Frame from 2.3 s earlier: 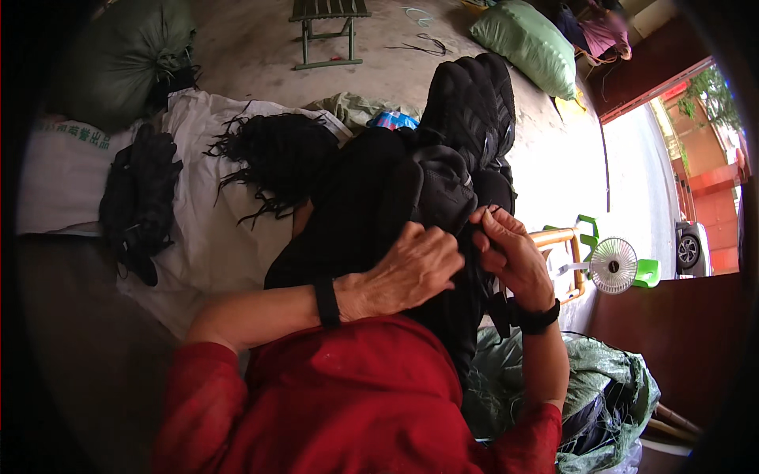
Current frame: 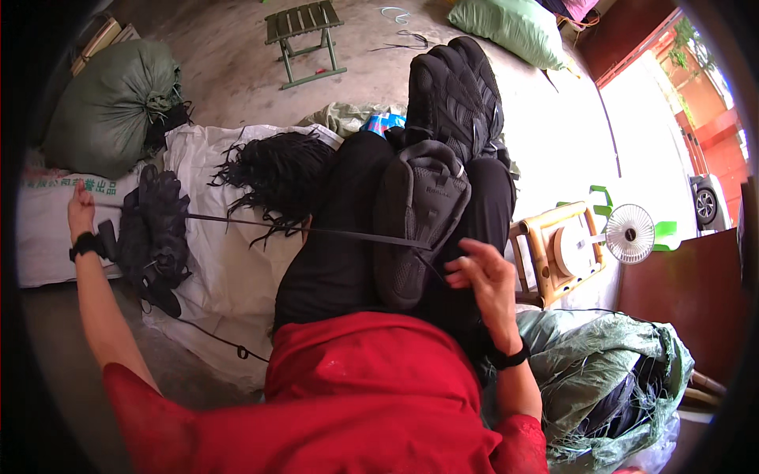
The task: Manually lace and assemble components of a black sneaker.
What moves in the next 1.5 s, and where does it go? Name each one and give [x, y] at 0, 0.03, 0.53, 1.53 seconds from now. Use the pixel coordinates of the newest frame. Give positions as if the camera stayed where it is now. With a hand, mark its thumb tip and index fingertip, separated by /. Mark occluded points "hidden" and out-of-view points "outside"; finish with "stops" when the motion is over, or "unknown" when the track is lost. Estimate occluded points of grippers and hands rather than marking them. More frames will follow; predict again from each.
black shoelace: [291, 229] [269, 234] [418, 246] [429, 245]
left hand: [90, 176]/[92, 168] [89, 187]/[91, 178] [381, 228]/[382, 227] [400, 239]/[396, 239]
right hand: [476, 256]/[474, 243] [467, 258]/[463, 249] [451, 252]/[454, 254] [449, 251]/[452, 251]

